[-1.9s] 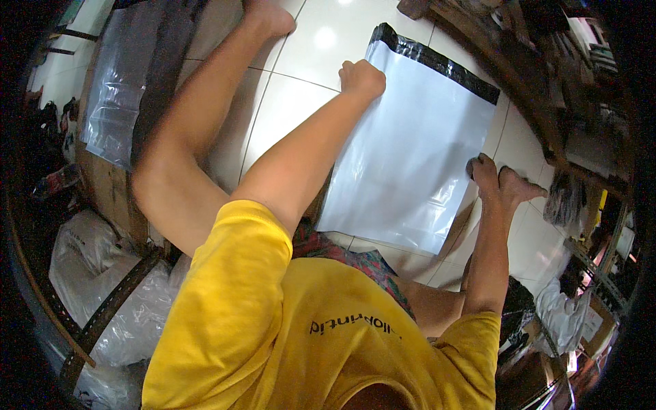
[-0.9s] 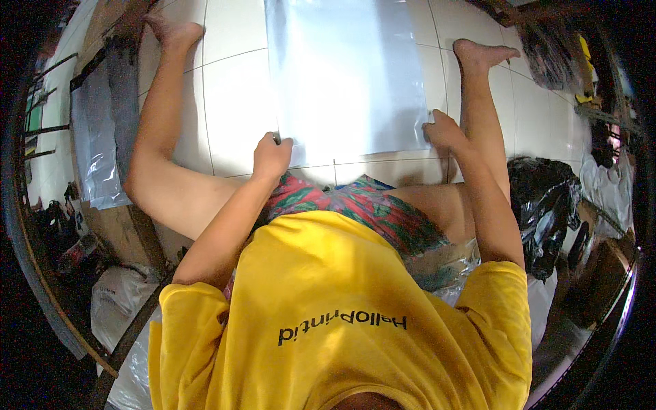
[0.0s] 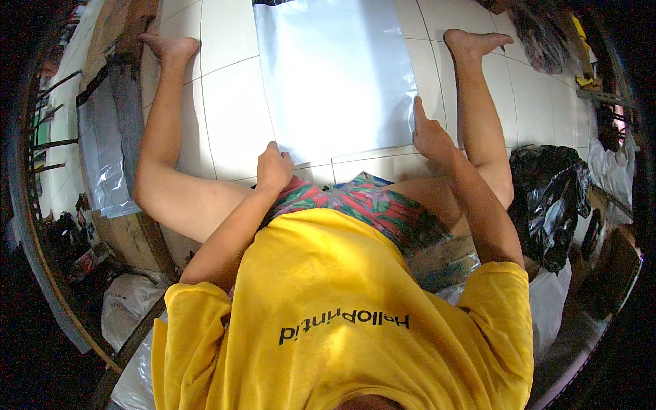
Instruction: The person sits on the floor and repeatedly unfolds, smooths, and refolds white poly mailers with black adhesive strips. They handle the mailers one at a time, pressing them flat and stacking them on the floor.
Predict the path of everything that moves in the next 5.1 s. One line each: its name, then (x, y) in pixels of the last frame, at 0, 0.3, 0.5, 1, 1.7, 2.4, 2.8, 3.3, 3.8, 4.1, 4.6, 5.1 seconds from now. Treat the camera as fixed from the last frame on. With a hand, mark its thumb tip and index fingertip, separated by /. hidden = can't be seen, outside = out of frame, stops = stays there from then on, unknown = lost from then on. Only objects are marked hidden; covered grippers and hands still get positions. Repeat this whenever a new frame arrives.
left hand: (284, 152)/(275, 150) (305, 148)/(283, 117) (336, 166)/(344, 127) (332, 169)/(339, 147) (317, 175)/(325, 142) (330, 169)/(343, 136) (333, 182)/(346, 150) (337, 186)/(354, 149) (333, 177)/(348, 143) (327, 171)/(341, 139) (390, 113)/(407, 91) (394, 38)/(402, 17)
right hand: (417, 131)/(420, 98) (402, 113)/(394, 91) (383, 116)/(372, 104) (321, 140)/(322, 111) (390, 142)/(392, 107) (391, 131)/(396, 100) (299, 152)/(273, 132) (284, 72)/(256, 55) (293, 61)/(291, 26) (362, 118)/(385, 90) (352, 130)/(373, 99) (350, 133)/(375, 102)

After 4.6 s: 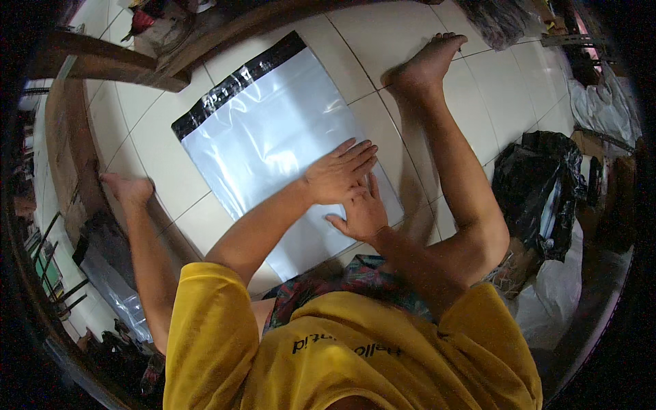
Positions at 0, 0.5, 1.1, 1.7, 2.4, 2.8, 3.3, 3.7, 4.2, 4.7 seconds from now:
stack of white poly mailers with black strips: (284, 154) (284, 154) (284, 154) (284, 154) (284, 154) (284, 154) (297, 156) (295, 155) (293, 158) (291, 159)
left hand: (361, 193)/(371, 161) (336, 99)/(336, 66) (366, 144)/(374, 109) (344, 78)/(346, 50) (335, 162)/(342, 126) (300, 101)/(303, 74) (218, 158)/(214, 161) (215, 158)/(213, 160) (206, 156)/(205, 155) (254, 218)/(251, 220)
right hand: (331, 219)/(340, 180) (331, 222)/(343, 182) (333, 216)/(344, 177) (333, 222)/(346, 183) (337, 217)/(349, 179) (338, 215)/(350, 178) (340, 72)/(346, 72) (336, 74)/(339, 70) (331, 76)/(335, 60) (375, 140)/(382, 138)

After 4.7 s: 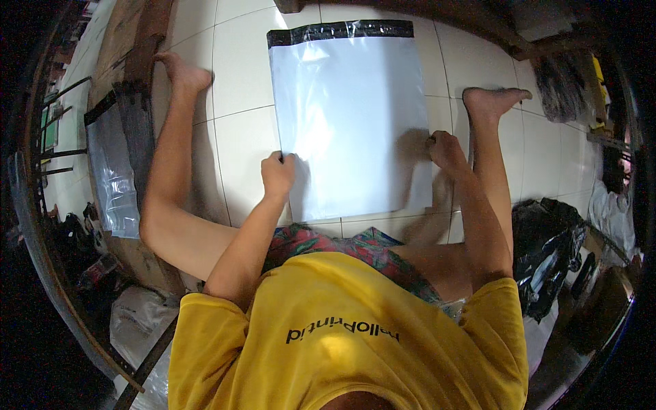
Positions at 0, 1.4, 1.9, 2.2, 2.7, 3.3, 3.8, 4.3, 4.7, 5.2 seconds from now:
left hand: (290, 154)/(284, 157) (316, 185)/(296, 159) (339, 220)/(349, 199) (334, 224)/(346, 205) (337, 224)/(352, 198) (348, 223)/(360, 207) (348, 223)/(364, 203) (346, 225)/(363, 205) (345, 230)/(359, 201) (370, 218)/(381, 201)
right hand: (427, 138)/(431, 141) (412, 170)/(416, 157) (355, 181)/(359, 157) (341, 195)/(347, 163) (389, 189)/(397, 157) (305, 171)/(298, 159) (294, 84)/(288, 73) (310, 77)/(303, 68) (356, 146)/(341, 134) (344, 190)/(333, 178)

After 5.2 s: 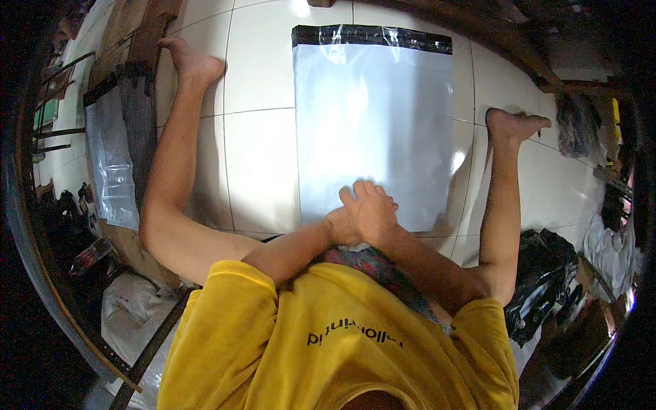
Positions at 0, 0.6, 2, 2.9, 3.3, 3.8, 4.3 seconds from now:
left hand: (376, 233)/(389, 217) (370, 240)/(393, 231) (399, 236)/(413, 220) (398, 239)/(418, 225) (399, 243)/(420, 228) (394, 192)/(396, 156) (317, 123)/(288, 116)
right hand: (355, 205)/(345, 191) (371, 135)/(362, 124) (406, 195)/(400, 179) (418, 167)/(417, 160) (420, 76)/(416, 63) (427, 135)/(441, 128) (424, 117)/(445, 115)

